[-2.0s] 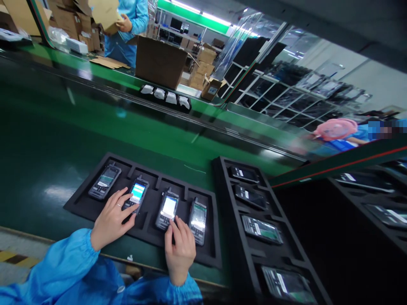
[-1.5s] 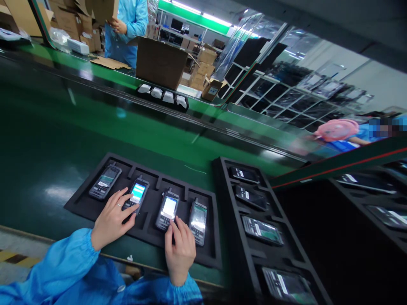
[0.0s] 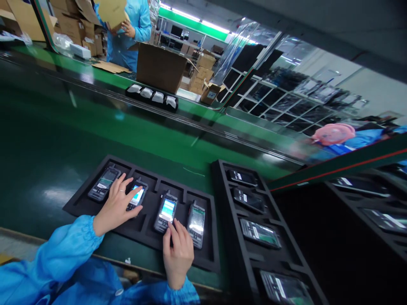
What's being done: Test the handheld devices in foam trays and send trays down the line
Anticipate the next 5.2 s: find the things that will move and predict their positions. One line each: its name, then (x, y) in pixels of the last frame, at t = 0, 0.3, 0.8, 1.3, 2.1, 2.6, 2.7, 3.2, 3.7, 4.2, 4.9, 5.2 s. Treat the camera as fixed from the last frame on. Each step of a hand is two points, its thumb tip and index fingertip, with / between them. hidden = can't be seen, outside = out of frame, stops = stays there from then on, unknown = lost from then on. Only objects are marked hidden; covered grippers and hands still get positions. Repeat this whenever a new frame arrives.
left hand: (138, 204)/(141, 189) (142, 204)/(142, 191) (132, 212)/(134, 199) (137, 214)/(139, 196) (137, 212)/(135, 193) (136, 214)/(138, 207) (136, 214)/(138, 210) (133, 211)/(137, 210) (135, 208)/(138, 201) (143, 203)/(141, 191) (136, 211)/(138, 197) (135, 209)/(135, 193)

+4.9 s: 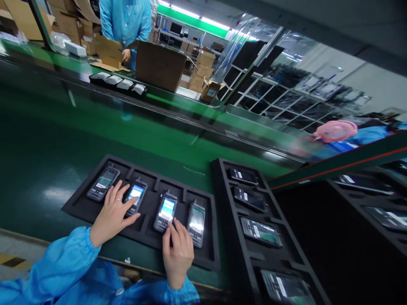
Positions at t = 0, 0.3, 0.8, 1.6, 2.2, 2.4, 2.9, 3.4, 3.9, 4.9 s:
right hand: (169, 230)/(168, 222) (170, 230)/(168, 222) (169, 230)/(168, 222) (169, 230)/(167, 222) (169, 230)/(167, 222) (169, 230)/(167, 222) (169, 230)/(167, 223) (166, 213)/(175, 201) (170, 217)/(176, 205) (169, 229)/(166, 222)

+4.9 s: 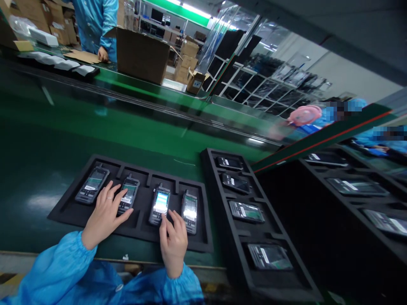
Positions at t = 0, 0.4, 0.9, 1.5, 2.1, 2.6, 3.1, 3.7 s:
right hand: (164, 221)/(162, 214) (164, 219)/(161, 218) (163, 219)/(161, 218) (162, 206)/(168, 195) (165, 211)/(167, 200) (166, 213)/(164, 203) stops

